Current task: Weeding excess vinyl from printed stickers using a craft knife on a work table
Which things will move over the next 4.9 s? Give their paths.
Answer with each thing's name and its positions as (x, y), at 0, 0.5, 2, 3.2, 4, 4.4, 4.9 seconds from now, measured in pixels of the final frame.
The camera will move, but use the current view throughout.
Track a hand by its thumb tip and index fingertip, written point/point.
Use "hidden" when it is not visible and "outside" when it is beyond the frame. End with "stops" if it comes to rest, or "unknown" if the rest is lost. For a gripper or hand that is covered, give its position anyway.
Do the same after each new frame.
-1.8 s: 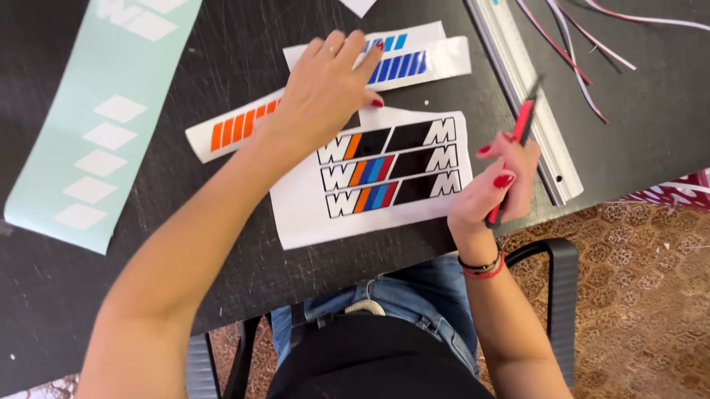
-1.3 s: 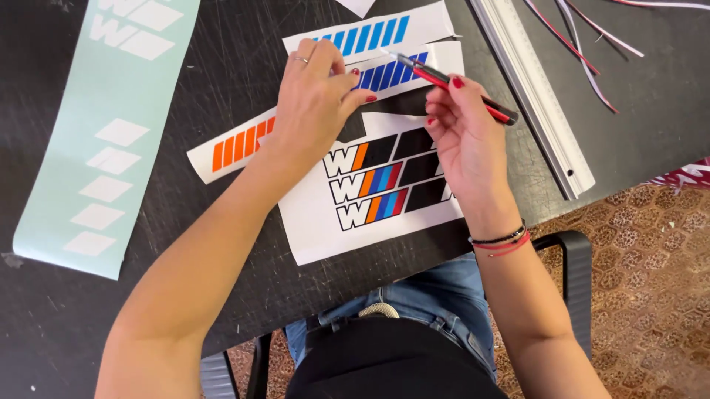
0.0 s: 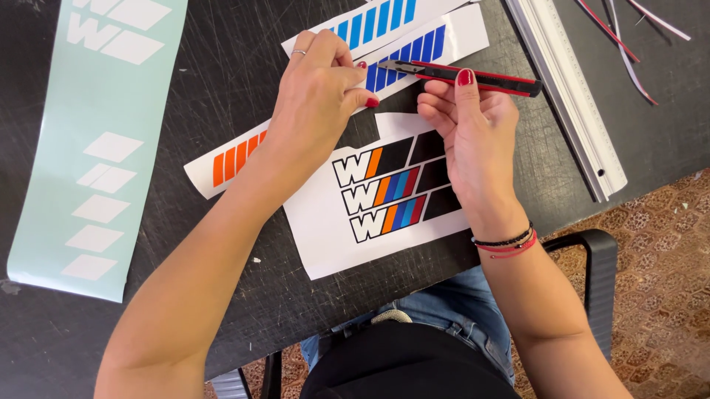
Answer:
red and black craft knife: (461, 76) (463, 78) (468, 79) (468, 169) stops
backing strip with dark blue stripes: (402, 60) (401, 61) (402, 60) (361, 79) stops
dark blue vinyl stripe piece: (382, 74) (382, 74) (381, 75) (399, 160) stops
left hand: (376, 90)/(362, 85) (371, 90)/(369, 67) (370, 78)/(376, 65) (383, 199)/(354, 182) (381, 195)/(347, 192) stops
right hand: (466, 72)/(437, 85) (468, 73)/(436, 87) (468, 73)/(445, 93) (476, 169)/(463, 177) stops

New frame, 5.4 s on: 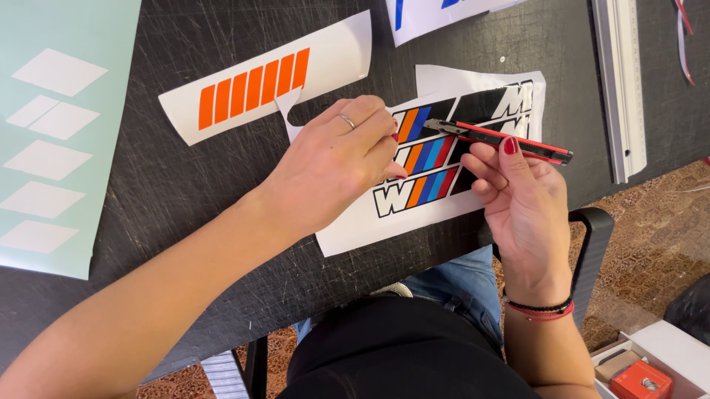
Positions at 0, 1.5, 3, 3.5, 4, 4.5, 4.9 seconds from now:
red and black craft knife: (500, 141) (502, 137) (559, 131) (624, 143) (566, 93) outside outside
left hand: (411, 165)/(376, 156) (412, 159)/(393, 142) (410, 127)/(414, 129) (466, 46)/(411, 57) unknown
right hand: (508, 143)/(492, 145) (509, 138)/(490, 142) (570, 134)/(557, 133) (632, 155)/(598, 159) (600, 88)/(566, 93) outside outside

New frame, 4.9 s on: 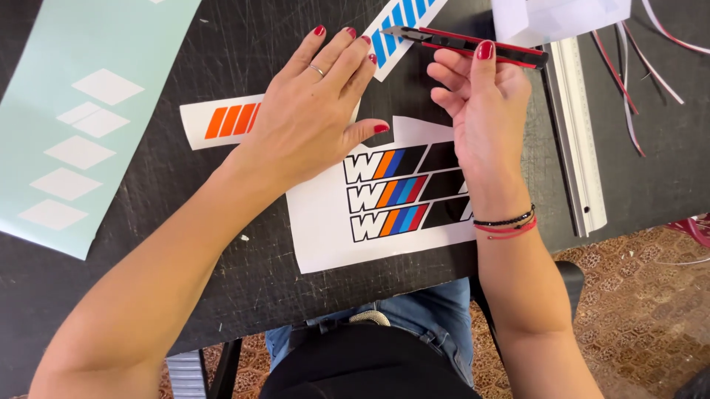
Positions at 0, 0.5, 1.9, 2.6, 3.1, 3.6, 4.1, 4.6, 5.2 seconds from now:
red and black craft knife: (466, 45) (465, 45) (466, 50) (461, 52) (466, 49) (539, 190) (483, 191) (477, 194) (476, 192)
backing strip with light blue stripes: (407, 17) (407, 17) (407, 17) (415, 30) (414, 26) (392, 55) (375, 57) hidden hidden
light blue vinyl stripe piece: (379, 49) (379, 49) (377, 55) (373, 50) (396, 35) (466, 170) (420, 160) (413, 162) (411, 161)
left hand: (387, 125)/(368, 57) (387, 123)/(369, 56) (376, 87)/(372, 39) (377, 87)/(370, 58) (369, 77)/(378, 28) (368, 88)/(367, 104) (401, 192)/(370, 172) (397, 205)/(365, 179) (399, 201)/(364, 178)
right hand: (486, 43)/(452, 53) (485, 44)/(456, 56) (484, 46)/(459, 60) (476, 46)/(450, 65) (481, 42)/(455, 62) (554, 193)/(544, 195) (498, 200)/(482, 198) (494, 202)/(472, 202) (492, 199)/(472, 198)

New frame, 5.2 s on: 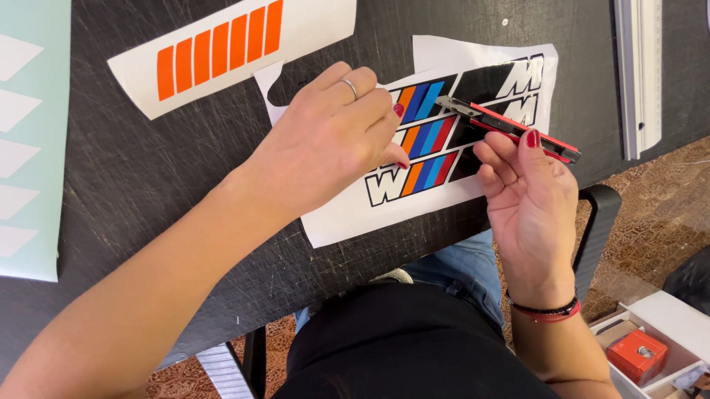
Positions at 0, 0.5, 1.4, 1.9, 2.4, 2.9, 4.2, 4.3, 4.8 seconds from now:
red and black craft knife: (510, 129) (510, 128) (509, 128) (510, 128) (517, 123) (529, 115) outside outside outside
left hand: (418, 154)/(373, 133) (417, 154)/(374, 131) (418, 147)/(384, 121) (423, 171)/(400, 113) (411, 165)/(402, 114) (436, 149)/(427, 88) unknown
right hand: (532, 136)/(505, 137) (530, 137)/(504, 137) (531, 135)/(504, 135) (530, 136)/(504, 135) (535, 133)/(510, 132) (552, 134)/(525, 123) outside outside outside

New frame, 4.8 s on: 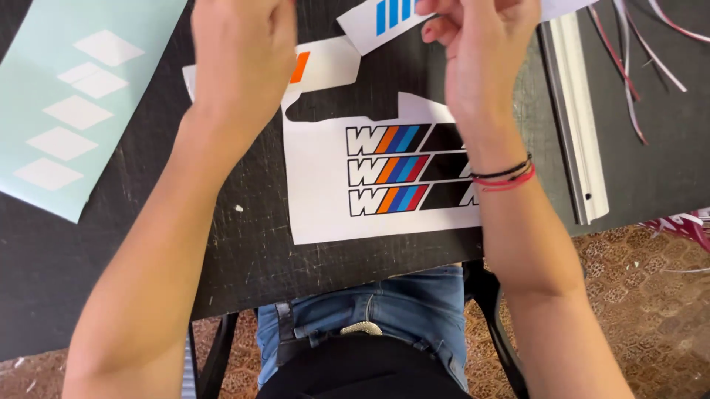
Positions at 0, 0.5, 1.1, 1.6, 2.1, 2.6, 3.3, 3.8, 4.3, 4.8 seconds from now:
red and black craft knife: (566, 50) outside outside outside outside outside outside outside outside outside
left hand: (259, 11)/(250, 22) outside outside outside outside outside outside outside outside outside

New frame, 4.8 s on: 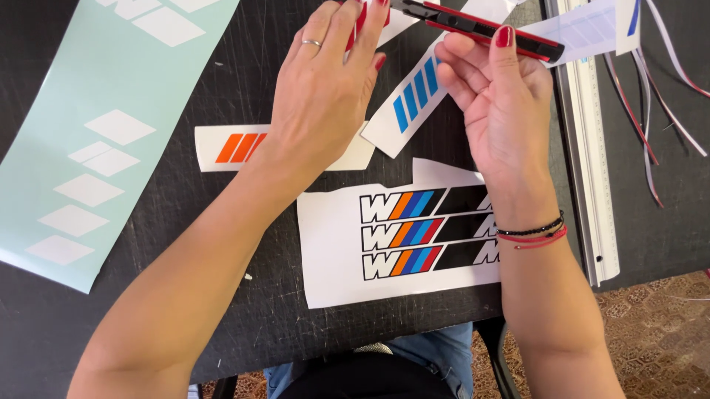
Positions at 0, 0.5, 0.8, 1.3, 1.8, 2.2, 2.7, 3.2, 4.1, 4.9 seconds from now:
red and black craft knife: (479, 27) (684, 185) (497, 250) (497, 246) (496, 243) (496, 243) (496, 243) (496, 243) (495, 244) (464, 227)
red vinyl stripe piece: (386, 11) (606, 163) (441, 210) (439, 202) (439, 200) (438, 200) (438, 200) (437, 200) (435, 201) (433, 206)
left hand: (374, 47)/outside (438, 131)/(417, 138) (417, 243)/(402, 210) (423, 242)/(409, 207) (422, 238)/(407, 208) (423, 238)/(405, 210) (422, 237)/(407, 209) (422, 234)/(410, 210) (418, 257)/(414, 208) (414, 248)/(392, 219)
right hand: (503, 30)/(460, 40) (684, 242)/(659, 220) (516, 268)/(503, 264) (517, 263)/(499, 254) (516, 260)/(498, 252) (515, 259)/(498, 251) (515, 260)/(497, 252) (515, 261)/(500, 253) (512, 260)/(500, 254) (435, 258)/(442, 269)

